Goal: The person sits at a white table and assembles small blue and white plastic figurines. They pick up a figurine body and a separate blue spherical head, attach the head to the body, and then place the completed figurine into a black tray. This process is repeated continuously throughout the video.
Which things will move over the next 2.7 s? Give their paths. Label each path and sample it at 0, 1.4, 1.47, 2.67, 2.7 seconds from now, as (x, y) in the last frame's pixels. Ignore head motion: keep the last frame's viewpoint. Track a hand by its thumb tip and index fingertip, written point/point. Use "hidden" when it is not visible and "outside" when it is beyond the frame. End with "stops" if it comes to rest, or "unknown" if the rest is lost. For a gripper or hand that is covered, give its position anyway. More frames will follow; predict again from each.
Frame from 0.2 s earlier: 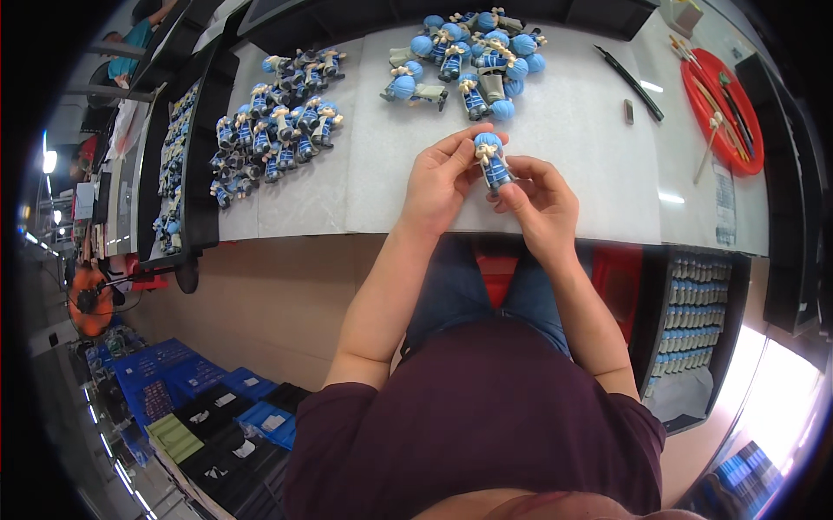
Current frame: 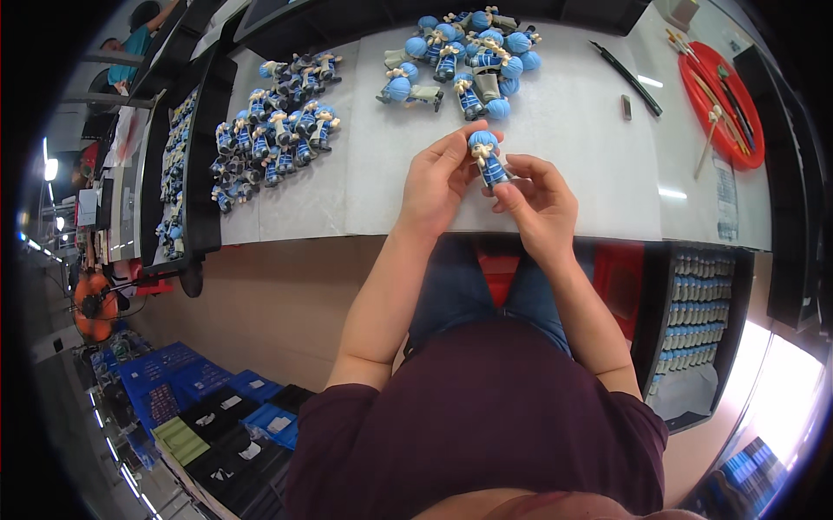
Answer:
blue-haired figurine: (488, 160) (711, 348) (698, 368) hidden hidden
left hand: (457, 133)/(482, 124) (432, 141)/(446, 124) (428, 137)/(442, 122) (496, 155)/(507, 145) (499, 154)/(511, 146)
right hand: (497, 190)/(506, 158) (705, 354)/(713, 352) (691, 373)/(697, 373) (698, 256)/(716, 246) (678, 223)/(697, 208)

